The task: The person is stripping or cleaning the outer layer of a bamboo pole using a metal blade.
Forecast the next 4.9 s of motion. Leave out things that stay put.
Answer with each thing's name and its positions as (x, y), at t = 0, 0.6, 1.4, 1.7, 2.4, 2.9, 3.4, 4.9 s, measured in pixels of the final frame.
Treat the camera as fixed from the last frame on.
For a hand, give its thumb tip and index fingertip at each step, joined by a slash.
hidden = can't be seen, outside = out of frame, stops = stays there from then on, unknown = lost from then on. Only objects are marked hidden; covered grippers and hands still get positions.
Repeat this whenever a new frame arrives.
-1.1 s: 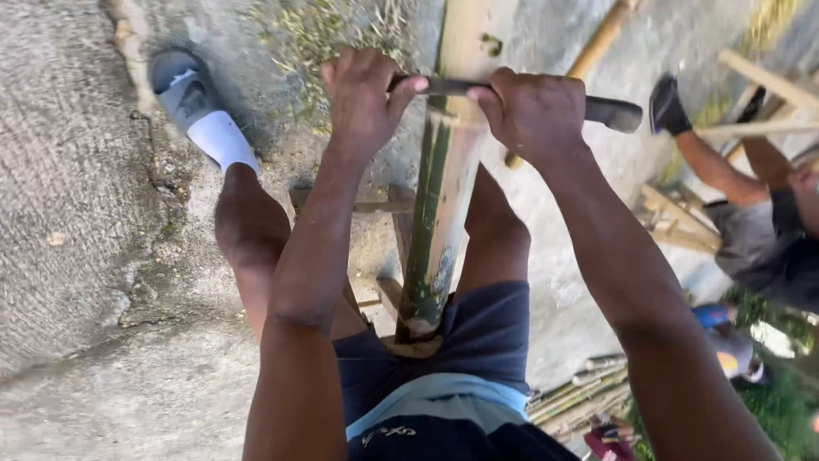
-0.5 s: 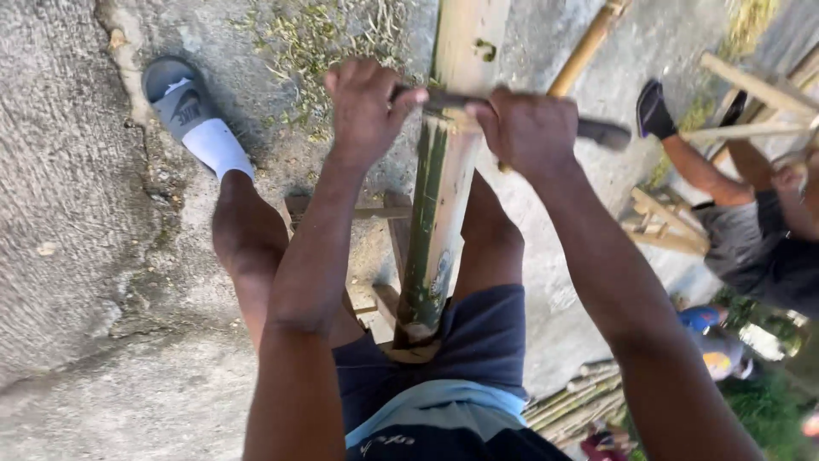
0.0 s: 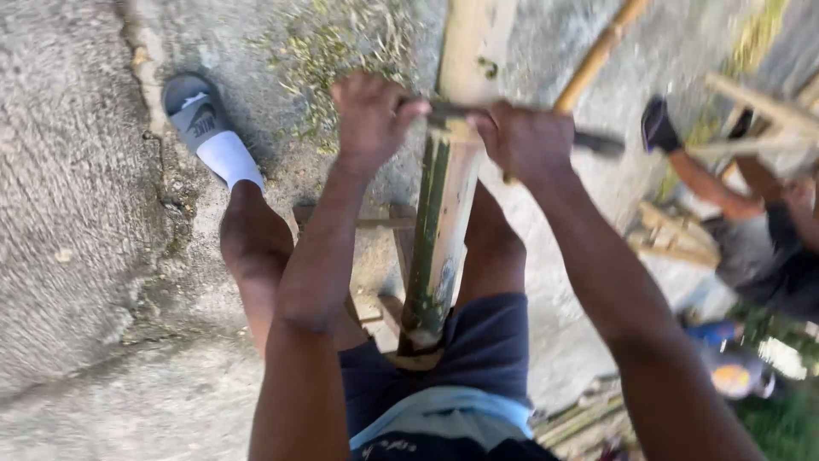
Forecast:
metal blade with dark handle: (471, 117) (470, 115) (483, 128) (479, 124) (481, 226) (470, 285) (492, 148) hidden
left hand: (437, 118)/(408, 111) (440, 118)/(411, 110) (460, 106)/(427, 98) (463, 104)/(428, 95) (457, 217)/(427, 205) (449, 292)/(422, 272) (456, 149)/(431, 136) unknown
right hand: (475, 124)/(504, 136) (477, 125)/(507, 137) (491, 122)/(519, 137) (491, 123)/(519, 136) (482, 227)/(500, 230) (476, 292)/(484, 290) (491, 158)/(508, 163) unknown

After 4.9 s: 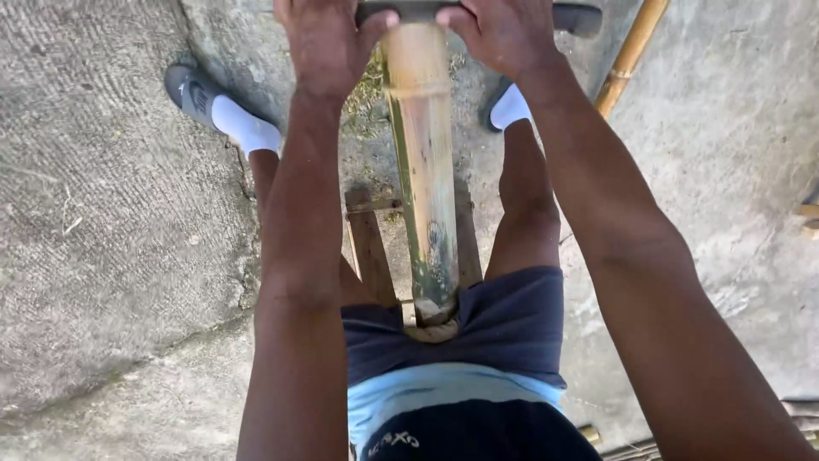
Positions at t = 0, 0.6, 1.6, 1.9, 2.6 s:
metal blade with dark handle: hidden (450, 247) (424, 82) (429, 147) (449, 269)

